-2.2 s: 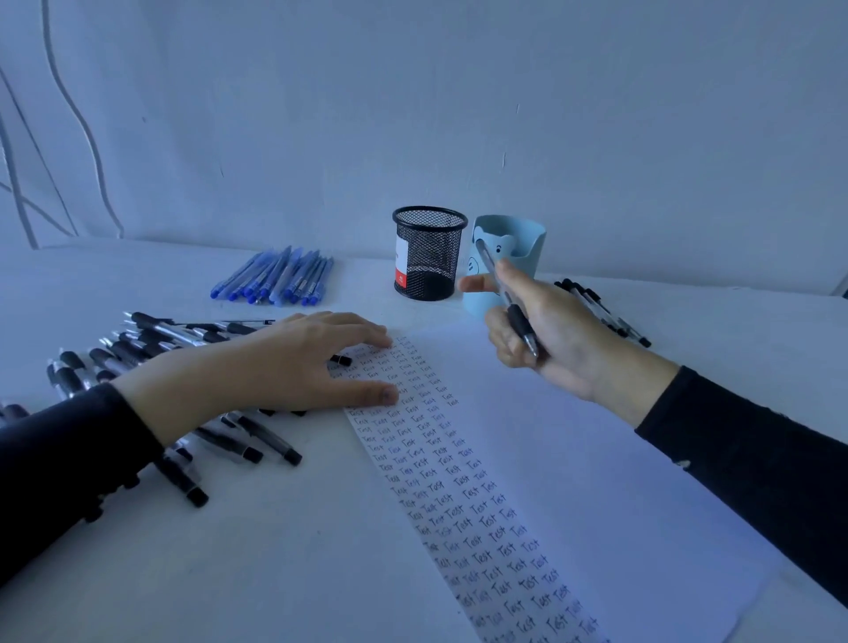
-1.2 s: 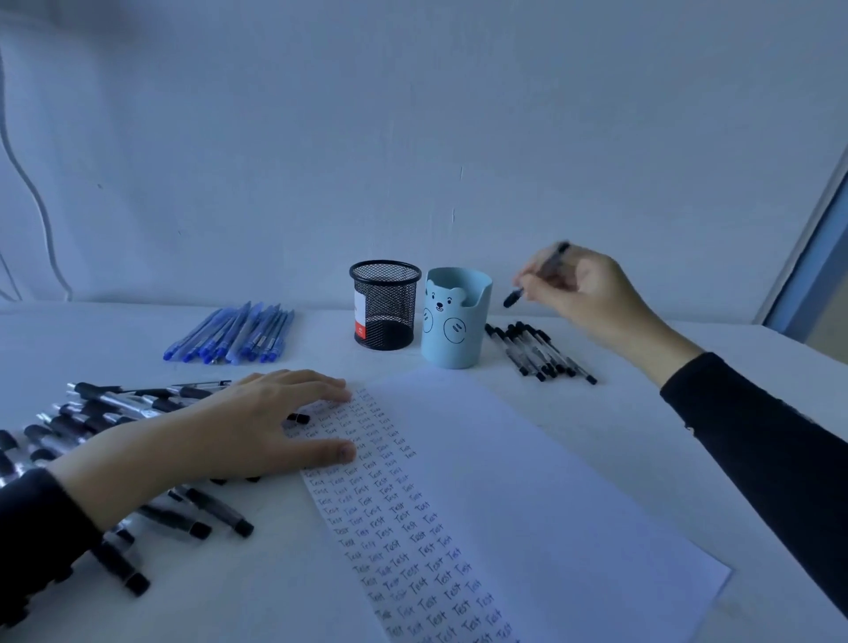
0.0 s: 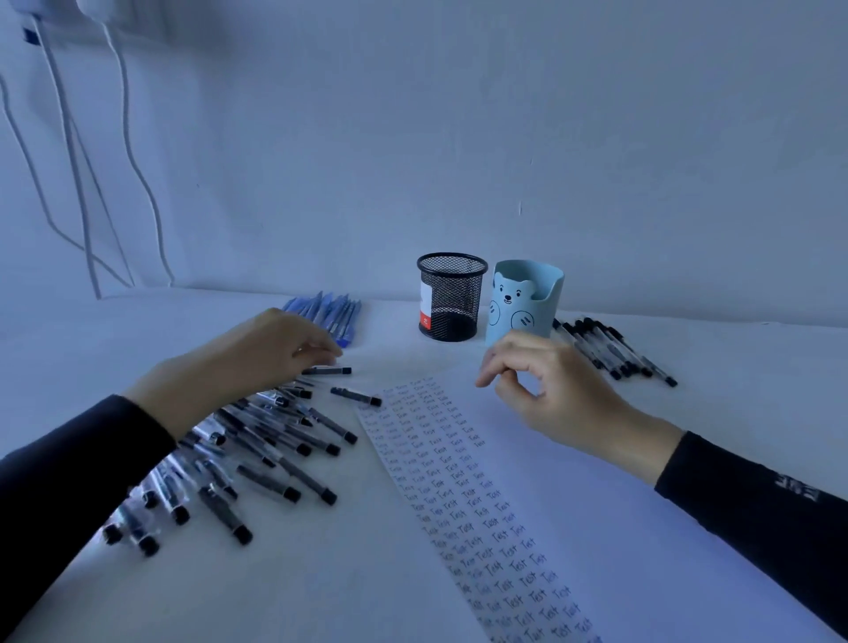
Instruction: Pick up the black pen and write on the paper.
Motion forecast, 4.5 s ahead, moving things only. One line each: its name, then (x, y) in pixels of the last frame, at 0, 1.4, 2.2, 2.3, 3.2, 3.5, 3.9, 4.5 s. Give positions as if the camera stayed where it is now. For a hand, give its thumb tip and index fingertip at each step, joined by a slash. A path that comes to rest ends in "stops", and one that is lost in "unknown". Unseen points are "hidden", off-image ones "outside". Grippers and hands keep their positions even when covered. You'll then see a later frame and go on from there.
black pen with clear barrel: (337, 391) (576, 352) (526, 364) (534, 361) stops
left hand: (332, 356)/(340, 355) (396, 394)/(406, 365) (423, 427)/(433, 383) stops
right hand: (500, 371)/(482, 386) (572, 268)/(529, 297) (479, 385)/(462, 387) (472, 400)/(476, 399) (460, 406)/(499, 428) (464, 405)/(495, 426) (466, 408)/(494, 429) (471, 405)/(508, 425)

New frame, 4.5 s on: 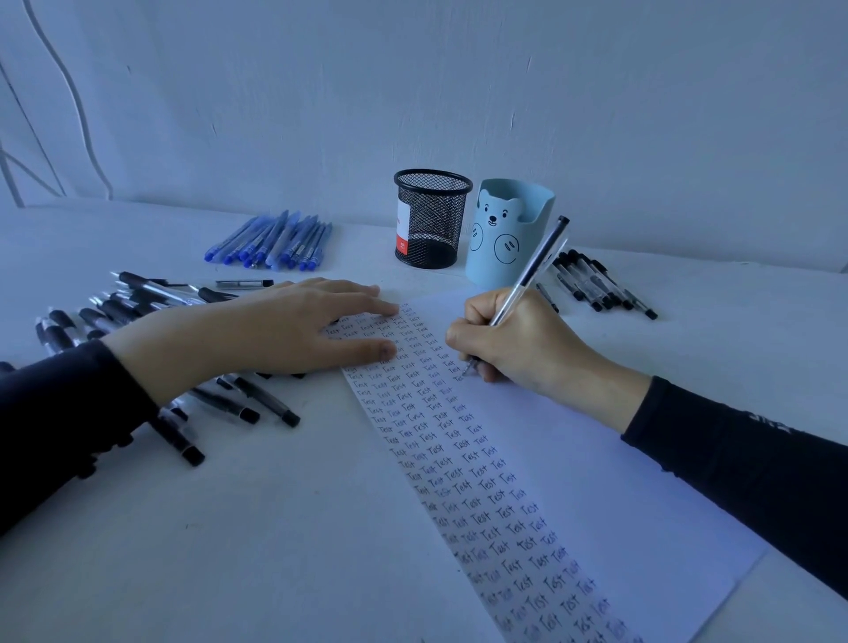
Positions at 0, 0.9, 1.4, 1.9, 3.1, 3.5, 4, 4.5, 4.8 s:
black pen with clear barrel: (517, 292) (520, 265) (634, 190) (602, 272) hidden hidden hidden hidden hidden
black pen with clear barrel: (224, 284) (224, 284) (224, 284) (224, 284) (263, 268) (284, 261) (389, 334) (541, 296) (549, 296)
left hand: (393, 349)/(406, 309) (393, 349)/(406, 309) (393, 347)/(409, 312) (392, 349)/(409, 313) (295, 270)/(315, 266) (320, 262)/(331, 255) (360, 271)/(384, 266) (399, 369)/(418, 320) (402, 370)/(418, 314)
right hand: (448, 331)/(486, 349) (506, 216)/(461, 234) (639, 169)/(633, 187) (580, 259)/(591, 278) (469, 313)/(476, 321) (482, 304)/(489, 314) (403, 354)/(403, 331) (530, 198)/(467, 215) (532, 185)/(476, 228)

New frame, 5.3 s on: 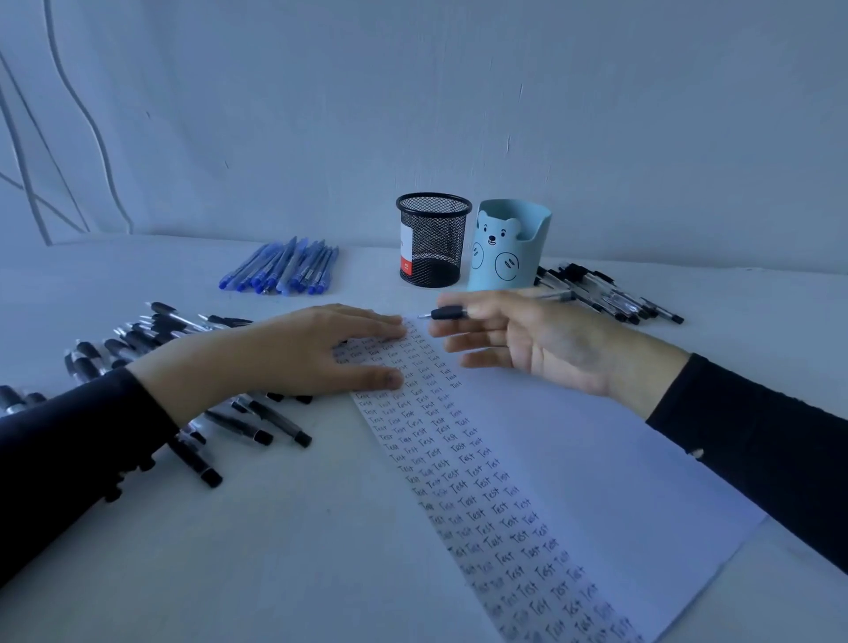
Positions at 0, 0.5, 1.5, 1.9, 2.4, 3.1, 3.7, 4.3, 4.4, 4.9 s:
black pen with clear barrel: (497, 305) (509, 308) (509, 308) (510, 308) (511, 306) (529, 274) (643, 181) (617, 281) (616, 280) hidden
left hand: (399, 382)/(416, 328) (396, 382)/(415, 329) (399, 384)/(417, 329) (399, 385)/(417, 330) (399, 382)/(416, 329) (399, 383)/(418, 328) (399, 382)/(419, 333) (398, 385)/(419, 333) (399, 384)/(418, 333) (333, 318)/(346, 307)
right hand: (462, 307)/(434, 311) (434, 342)/(475, 367) (444, 345)/(479, 369) (445, 345)/(483, 368) (447, 344)/(486, 370) (514, 233)/(472, 267) (634, 175)/(632, 184) (592, 287)/(589, 293) (591, 282)/(589, 292) (488, 320)/(492, 329)

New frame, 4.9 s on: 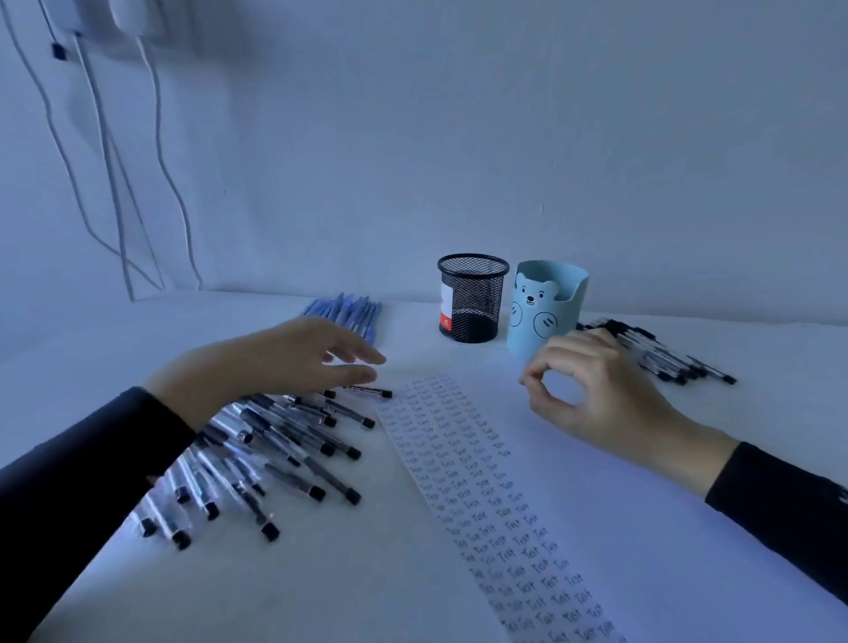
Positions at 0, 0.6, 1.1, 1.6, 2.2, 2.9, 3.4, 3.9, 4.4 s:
black pen with clear barrel: (350, 388) (444, 407) (533, 338) (606, 365) (558, 369) stops
left hand: (381, 376)/(392, 364) (464, 401)/(474, 377) (431, 380)/(431, 369) (447, 459)/(463, 388) (449, 450)/(461, 393) (449, 449)/(461, 394) (440, 453)/(457, 396) stops
right hand: (529, 380)/(534, 388) (509, 377)/(505, 378) (567, 289)/(554, 295) (605, 274)/(553, 303) (542, 313)/(484, 358) (483, 398)/(517, 435) (485, 406)/(520, 440) (488, 408)/(521, 441) (494, 408)/(525, 441)

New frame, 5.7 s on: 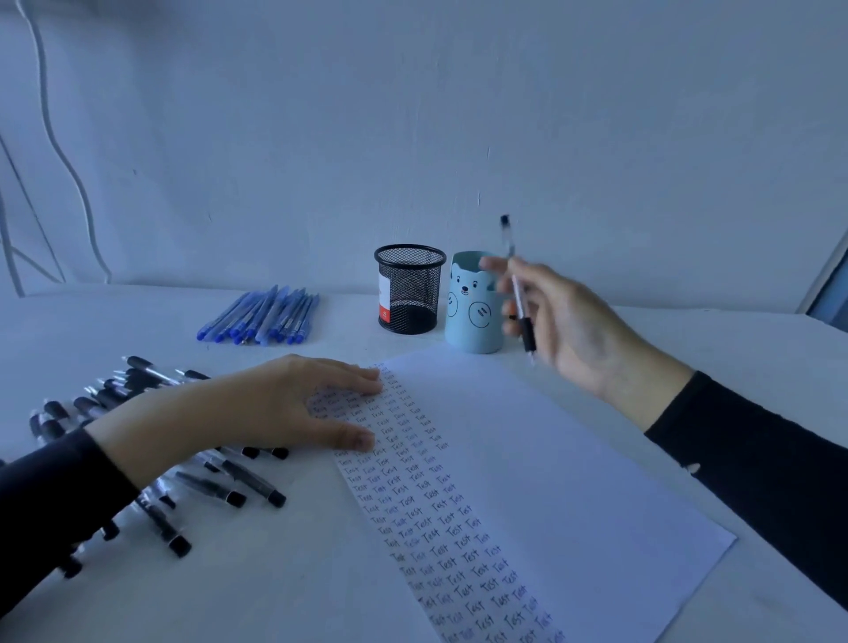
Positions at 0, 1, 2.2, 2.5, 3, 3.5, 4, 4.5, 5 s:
black pen with clear barrel: (518, 288) (575, 329) hidden hidden hidden hidden hidden hidden hidden
black pen with clear barrel: hidden hidden (255, 385) (352, 385) (402, 401) (516, 334) (527, 345) (489, 350) (501, 366)
left hand: (371, 448)/(392, 388) (369, 448)/(392, 388) (286, 391)/(291, 386) (373, 389)/(376, 380) (370, 361)/(377, 345) (389, 392)/(396, 380) (394, 443)/(405, 380) stops
right hand: (507, 262)/(479, 267) (567, 325)/(571, 337) (455, 381)/(465, 387) (455, 381)/(463, 386) (404, 406)/(405, 397) (524, 264)/(495, 279) (487, 293)/(466, 303) (449, 336)/(426, 366) (416, 392)/(460, 427)

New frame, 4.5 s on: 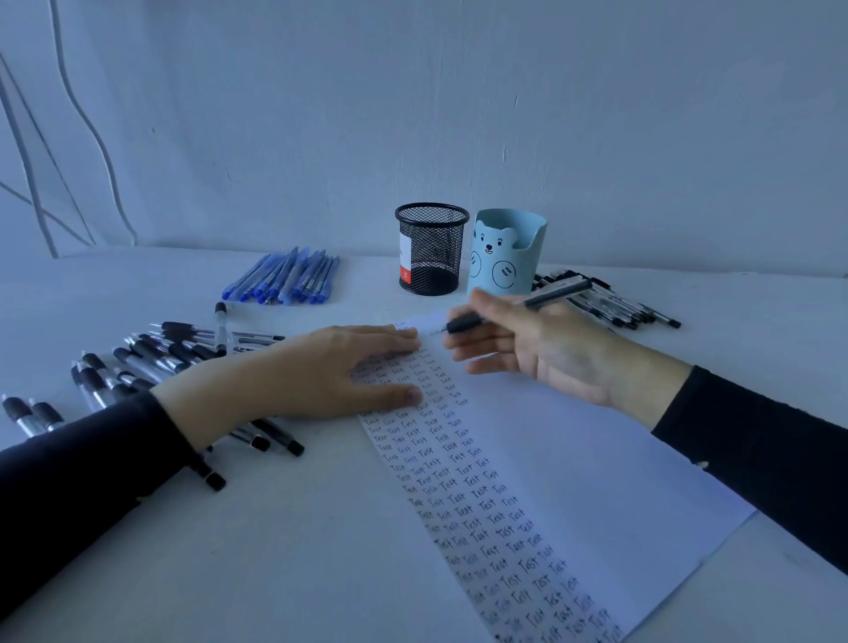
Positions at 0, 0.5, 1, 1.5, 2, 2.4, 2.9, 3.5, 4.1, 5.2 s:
black pen with clear barrel: (514, 308) (527, 323) (519, 330) (517, 328) (518, 327) (519, 321) (542, 306) (533, 302) (627, 209) hidden
left hand: (421, 395)/(428, 341) (420, 395)/(425, 342) (420, 396)/(427, 342) (418, 396)/(424, 340) (419, 395)/(426, 340) (419, 395)/(426, 340) (418, 397)/(427, 342) (421, 397)/(428, 340) (420, 396)/(429, 339) (299, 301)/(334, 306)
right hand: (474, 293)/(449, 324) (439, 349)/(484, 384) (441, 364)/(477, 393) (442, 366)/(479, 393) (447, 367)/(479, 391) (452, 368)/(486, 391) (464, 313)/(492, 359) (520, 258)/(474, 286) (617, 204)/(621, 184) (479, 321)/(501, 340)

